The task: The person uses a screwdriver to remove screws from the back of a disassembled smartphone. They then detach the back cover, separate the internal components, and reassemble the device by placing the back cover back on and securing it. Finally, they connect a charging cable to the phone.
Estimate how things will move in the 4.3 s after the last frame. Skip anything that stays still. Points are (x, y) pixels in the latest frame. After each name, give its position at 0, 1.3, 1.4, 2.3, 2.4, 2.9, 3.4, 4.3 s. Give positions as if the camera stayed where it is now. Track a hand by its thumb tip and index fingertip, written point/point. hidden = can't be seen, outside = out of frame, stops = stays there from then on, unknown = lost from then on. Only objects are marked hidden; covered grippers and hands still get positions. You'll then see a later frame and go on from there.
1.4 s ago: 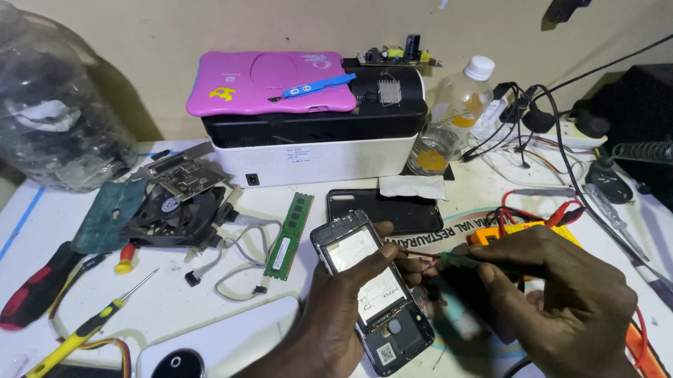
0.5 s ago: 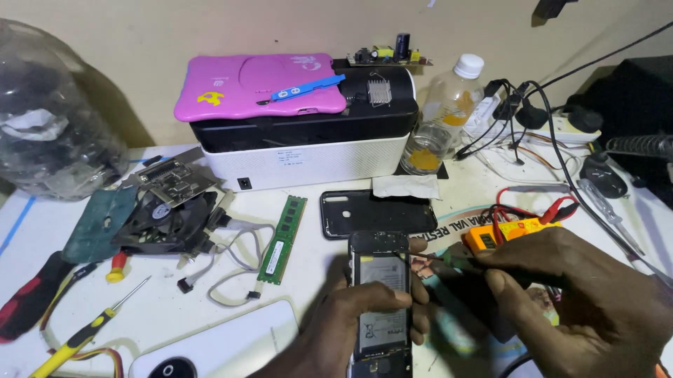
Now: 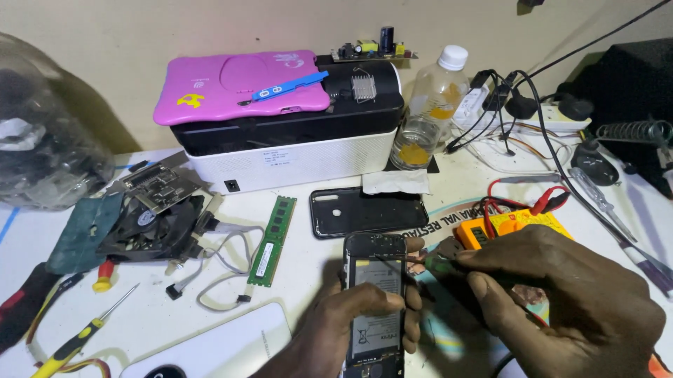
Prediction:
opened smartphone with exposed battery: (374, 311) (374, 323) (376, 321) (381, 312) (380, 318) (360, 301) (356, 302) (355, 304)
green-handled screwdriver: (450, 266) (437, 253) (437, 251) (433, 257) (434, 259) (430, 228) (471, 240) (467, 263)
left hand: (395, 299)/(415, 253) (400, 335)/(408, 335) (399, 326)/(395, 320) (405, 324)/(385, 296) (414, 369)/(414, 342) (379, 288)/(380, 244) (380, 264)/(382, 243) (387, 269)/(384, 244)
right hand: (473, 265)/(461, 253) (490, 294)/(441, 235) (479, 273)/(465, 254) (469, 273)/(440, 244) (485, 307)/(436, 244) (439, 237)/(423, 216) (492, 241)/(476, 232) (487, 264)/(475, 251)

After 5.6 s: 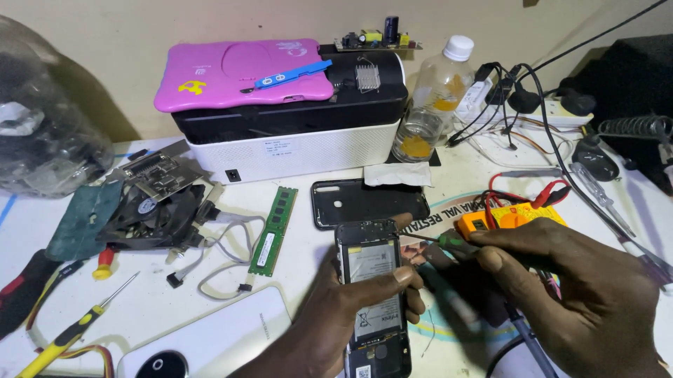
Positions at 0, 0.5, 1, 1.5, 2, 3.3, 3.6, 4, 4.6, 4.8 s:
opened smartphone with exposed battery: (373, 299) (375, 300) (381, 304) (377, 315) (375, 316) (360, 288) stops
green-handled screwdriver: (463, 245) (461, 248) (455, 240) (453, 227) (458, 228) (452, 210) (450, 209) (465, 209) (467, 235) (462, 239)
left hand: (411, 273)/(408, 215) (416, 279)/(423, 259) (429, 302)/(423, 235) (422, 306)/(410, 303) (418, 311)/(412, 317) (389, 261)/(395, 229) (392, 261)/(396, 231) (387, 261)/(391, 230) stops
right hand: (490, 253)/(479, 231) (484, 257)/(477, 237) (483, 251)/(509, 247) (482, 234)/(496, 234) (524, 259)/(447, 229) (460, 218)/(453, 205) (455, 217)/(448, 205) (472, 218)/(465, 204) (479, 241)/(476, 226) (477, 243)/(473, 228)

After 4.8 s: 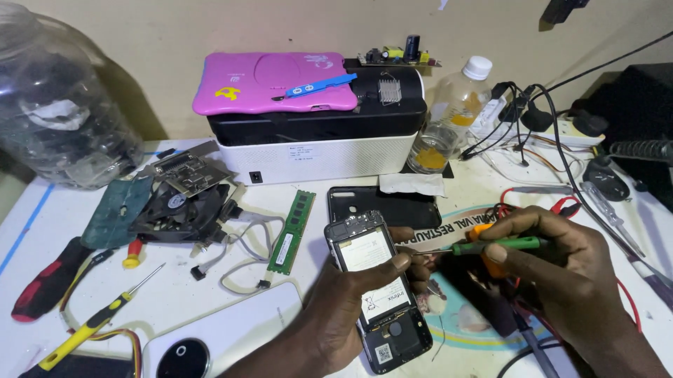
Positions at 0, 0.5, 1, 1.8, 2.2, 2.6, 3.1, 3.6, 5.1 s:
opened smartphone with exposed battery: (377, 291) (377, 289) (377, 289) (387, 299) (389, 301) (393, 300) (389, 302) (388, 310) hidden
green-handled screwdriver: (477, 248) (480, 250) (484, 255) (488, 245) (488, 246) (484, 242) (459, 218) (465, 220) (440, 216)
left hand: (407, 259)/(411, 235) (408, 260)/(411, 233) (412, 262)/(406, 232) (426, 280)/(415, 221) (429, 282)/(424, 221) (434, 283)/(426, 221) (429, 288)/(433, 286) (430, 300)/(429, 298) unknown
right hand: (492, 252)/(488, 238) (490, 258)/(493, 244) (493, 262)/(493, 248) (496, 249)/(496, 235) (494, 252)/(496, 238) (492, 255)/(491, 236) (522, 250)/(481, 209) (483, 225)/(503, 233) (448, 224)/(439, 212)

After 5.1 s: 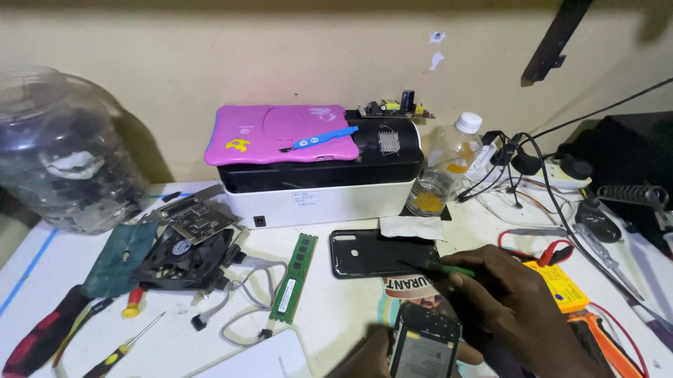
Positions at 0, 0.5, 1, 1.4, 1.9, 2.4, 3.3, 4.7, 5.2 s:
opened smartphone with exposed battery: hidden hidden (397, 347) (381, 341) (382, 347) (383, 347) (383, 347) (399, 363) (403, 364)
green-handled screwdriver: (447, 269) (439, 270) (453, 268) (480, 282) (479, 300) (482, 305) (482, 309) (482, 305) (477, 310)
right hand: (456, 278)/(445, 263) (446, 281)/(433, 262) (461, 278)/(449, 261) (499, 288)/(486, 275) (494, 303)/(481, 291) (496, 304)/(483, 292) (500, 307)/(485, 293) (506, 313)/(497, 293) (501, 315)/(488, 298)

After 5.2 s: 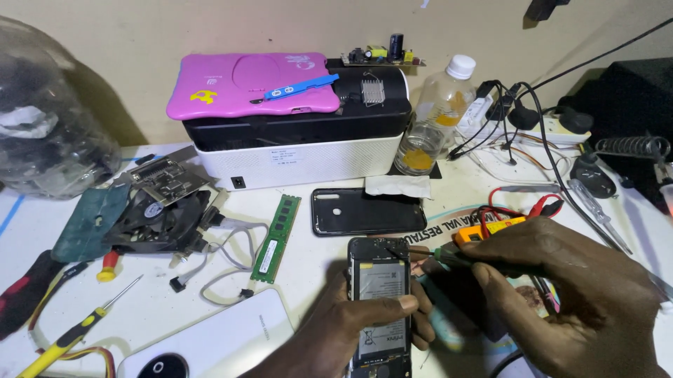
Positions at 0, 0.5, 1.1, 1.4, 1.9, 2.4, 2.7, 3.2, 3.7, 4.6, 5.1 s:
opened smartphone with exposed battery: (380, 314) (381, 315) (384, 317) (383, 316) (381, 317) (384, 317) (385, 318) (383, 328) (377, 320) (379, 320) (365, 306)
green-handled screwdriver: (455, 257) (454, 256) (453, 256) (451, 257) (452, 258) (450, 260) (454, 249) (451, 248) (466, 259) (468, 274) (476, 275)
left hand: (415, 301)/(428, 275) (423, 303)/(430, 306) (426, 310)/(433, 272) (427, 309)/(443, 269) (423, 307)/(431, 305) (430, 312)/(437, 296) (428, 315)/(400, 279) (428, 325)/(430, 323) (409, 300)/(427, 260) (416, 303)/(428, 275) (387, 273)/(396, 242)
right hand: (480, 262)/(467, 245) (476, 260)/(467, 245) (472, 264)/(460, 247) (471, 264)/(460, 248) (473, 269)/(460, 251) (470, 283)/(452, 256) (482, 270)/(488, 259) (518, 305)/(480, 241) (493, 275)/(483, 251) (477, 288)/(469, 265) (498, 287)/(490, 272)

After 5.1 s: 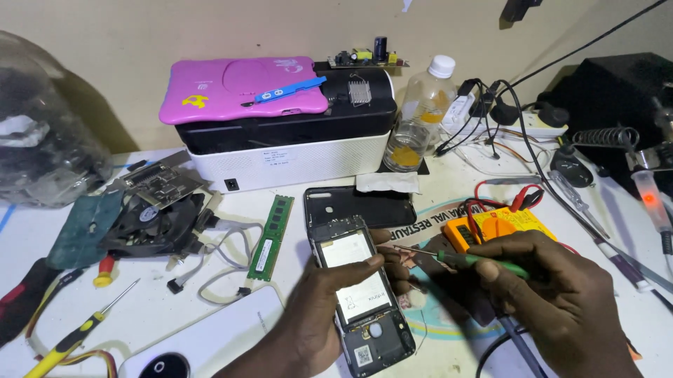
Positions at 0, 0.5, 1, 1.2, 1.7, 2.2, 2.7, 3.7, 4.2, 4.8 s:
opened smartphone with exposed battery: (362, 295) (358, 292) (361, 293) (361, 293) (360, 293) (360, 294) (369, 302) (377, 310) (378, 312) (378, 318)
green-handled screwdriver: (466, 260) (462, 268) (467, 268) (467, 269) (469, 269) (468, 271) (462, 257) (455, 261) (438, 242) (437, 235)
left hand: (381, 262)/(390, 233) (386, 263)/(389, 233) (391, 267)/(394, 237) (392, 266)/(393, 236) (390, 262)/(393, 236) (394, 263)/(393, 240) (400, 286)/(406, 269) (413, 303)/(419, 303) (415, 312)/(414, 309) (416, 320)/(398, 327)
right hand: (486, 271)/(479, 257) (480, 275)/(473, 264) (485, 277)/(478, 263) (484, 279)/(478, 265) (489, 279)/(482, 263) (486, 285)/(484, 264) (483, 275)/(485, 247) (473, 275)/(473, 253) (480, 264)/(463, 226) (469, 254)/(459, 225)

